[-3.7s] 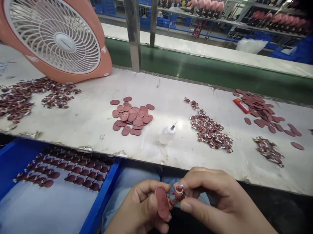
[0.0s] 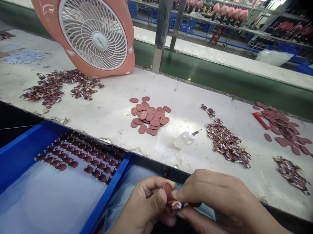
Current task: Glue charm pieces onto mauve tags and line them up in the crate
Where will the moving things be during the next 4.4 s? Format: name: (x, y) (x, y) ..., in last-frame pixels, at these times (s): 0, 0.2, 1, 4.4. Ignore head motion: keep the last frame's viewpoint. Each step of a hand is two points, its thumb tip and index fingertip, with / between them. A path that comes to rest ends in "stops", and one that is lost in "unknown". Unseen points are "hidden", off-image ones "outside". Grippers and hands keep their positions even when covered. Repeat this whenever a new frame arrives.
mauve oval tag: (168, 194) (167, 195) (153, 186) (50, 162)
small maroon and white charm: (176, 205) (175, 203) (160, 189) (46, 161)
left hand: (167, 189)/(173, 198) (163, 186)/(172, 194) (145, 171)/(168, 179) (113, 150)/(109, 138)
right hand: (182, 206)/(172, 208) (179, 221)/(169, 196) (164, 194)/(156, 189) (184, 152)/(201, 134)

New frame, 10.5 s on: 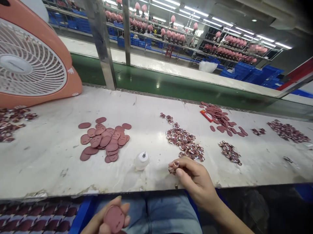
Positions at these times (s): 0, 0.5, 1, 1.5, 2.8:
small maroon and white charm: (174, 168) (142, 225) outside outside outside
right hand: (176, 168)/(170, 170) (147, 231)/(137, 229) outside outside outside

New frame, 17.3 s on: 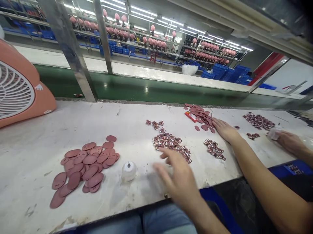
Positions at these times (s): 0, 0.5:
right hand: (156, 165)/(159, 150) (178, 151)/(181, 153)

